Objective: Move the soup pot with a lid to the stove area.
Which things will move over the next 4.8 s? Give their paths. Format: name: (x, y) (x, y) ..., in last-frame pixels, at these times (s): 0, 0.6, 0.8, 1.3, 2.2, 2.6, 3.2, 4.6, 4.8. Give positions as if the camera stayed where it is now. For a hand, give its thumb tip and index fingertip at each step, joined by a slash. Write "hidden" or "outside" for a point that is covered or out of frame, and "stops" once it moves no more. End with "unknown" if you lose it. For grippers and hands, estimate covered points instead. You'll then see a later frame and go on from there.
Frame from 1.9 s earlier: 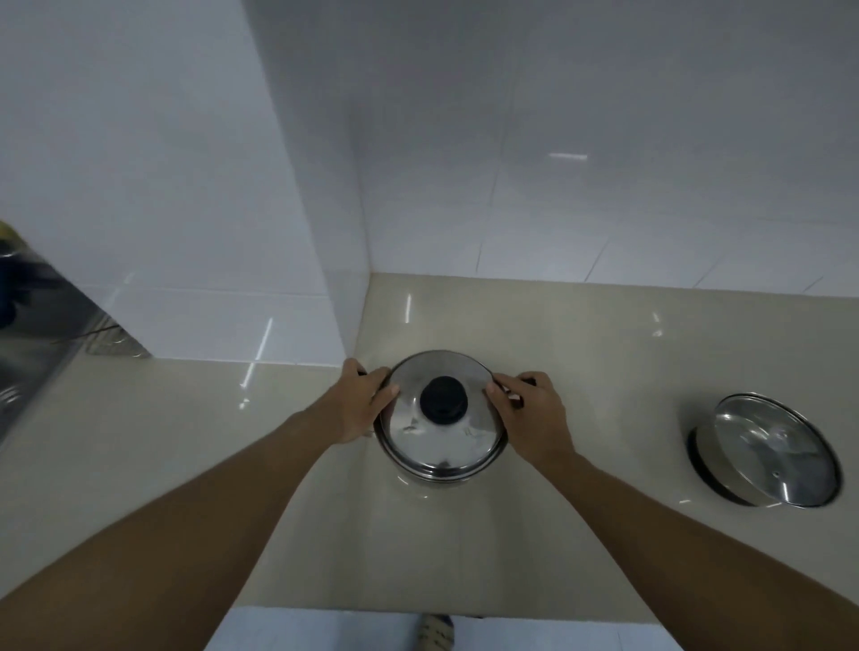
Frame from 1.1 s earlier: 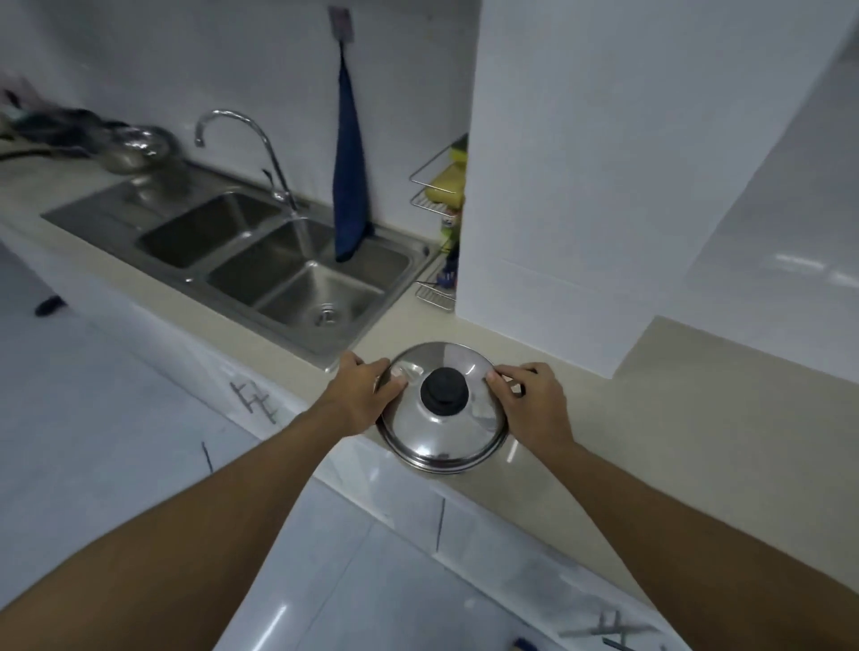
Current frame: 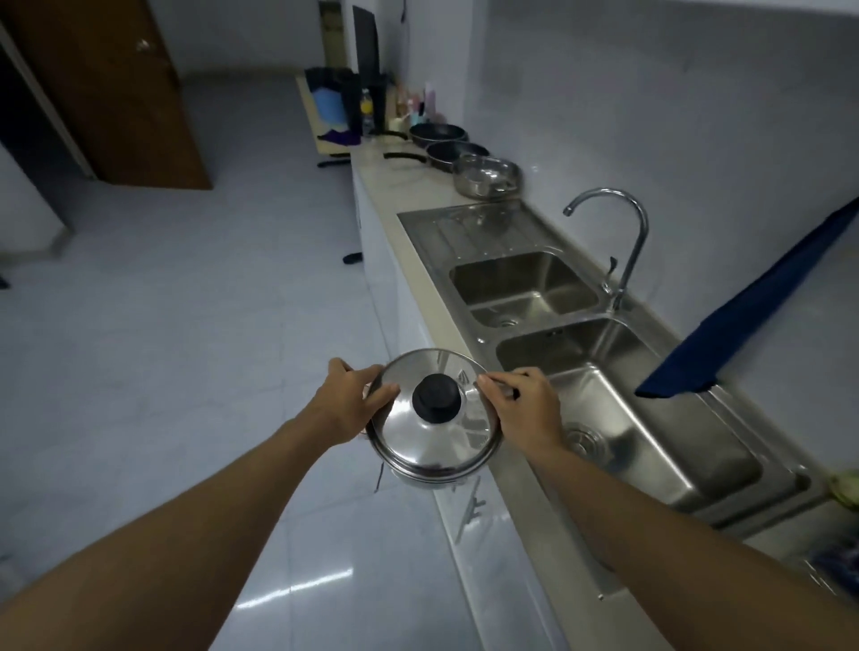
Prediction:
steel soup pot with black-knobbed lid: (435, 416) (348, 289) (337, 265) (338, 203) (336, 138) (351, 128) (380, 130) (406, 123) (406, 123)
left hand: (395, 383)/(384, 366) (318, 262)/(320, 262) (309, 238)/(312, 239) (317, 182)/(318, 185) (322, 120)/(325, 125) (339, 112)/(341, 113) (374, 118)/(377, 121) (409, 117)/(419, 119) (409, 117)/(420, 119)
right hand: (482, 382)/(485, 379) (385, 265)/(391, 267) (372, 243)/(377, 245) (366, 188)/(368, 190) (359, 128)/(363, 132) (372, 120)/(375, 125) (398, 125)/(401, 131) (418, 123)/(429, 131) (418, 124)/(430, 131)

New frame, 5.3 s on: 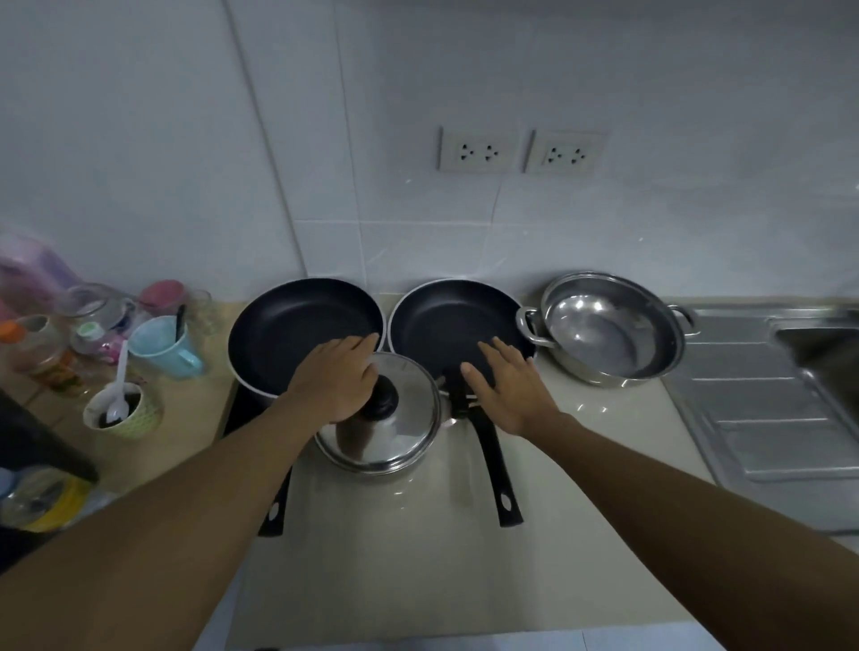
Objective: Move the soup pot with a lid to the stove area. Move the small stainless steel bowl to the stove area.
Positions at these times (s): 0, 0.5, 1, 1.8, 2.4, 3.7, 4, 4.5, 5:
left hand: (375, 361)/(375, 331) (642, 376)/(613, 365) outside outside outside outside outside outside outside
right hand: (467, 365)/(482, 341) (725, 399)/(714, 383) outside outside outside outside outside outside outside

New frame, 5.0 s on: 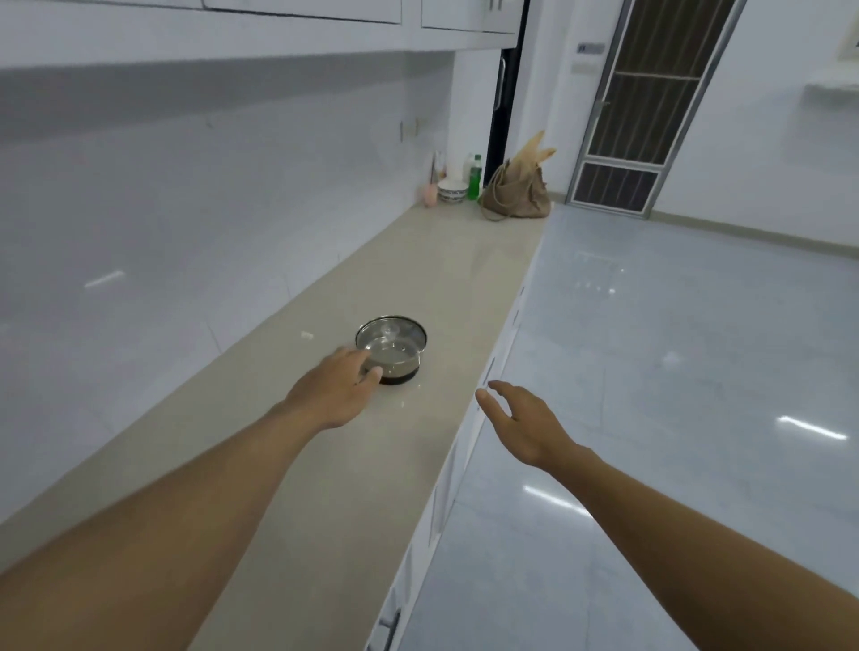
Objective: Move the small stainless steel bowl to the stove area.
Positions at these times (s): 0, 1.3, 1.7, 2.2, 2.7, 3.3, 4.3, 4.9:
small stainless steel bowl: (392, 349) (392, 348) (377, 361) (300, 412) outside hidden hidden hidden
left hand: (376, 369)/(373, 367) (375, 335)/(360, 333) (357, 349)/(332, 346) (271, 405)/(252, 397) outside unknown
right hand: (481, 390)/(490, 383) (404, 322)/(401, 317) (389, 330)/(378, 325) (309, 365)/(289, 360) outside unknown

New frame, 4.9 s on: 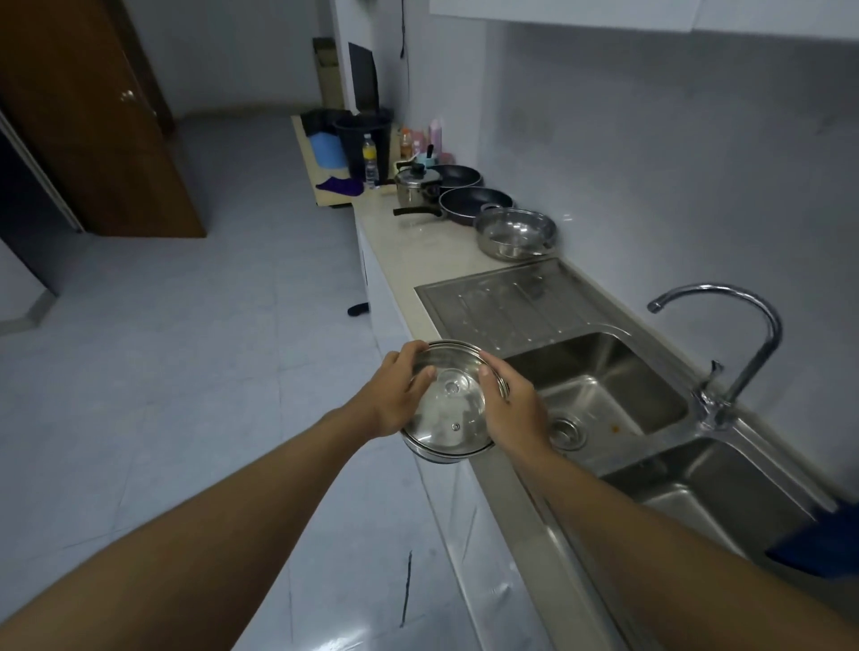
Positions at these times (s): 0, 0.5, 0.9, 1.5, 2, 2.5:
small stainless steel bowl: (450, 403) (409, 291) (400, 239) (420, 209) (436, 216) (437, 220)
left hand: (433, 368)/(429, 349) (399, 262)/(402, 256) (393, 215)/(398, 210) (417, 193)/(422, 191) (437, 202)/(445, 201) (442, 209)/(453, 207)
right hand: (482, 369)/(478, 353) (435, 267)/(436, 259) (423, 221)/(425, 216) (438, 194)/(444, 192) (452, 213)/(460, 210) (448, 216)/(461, 218)

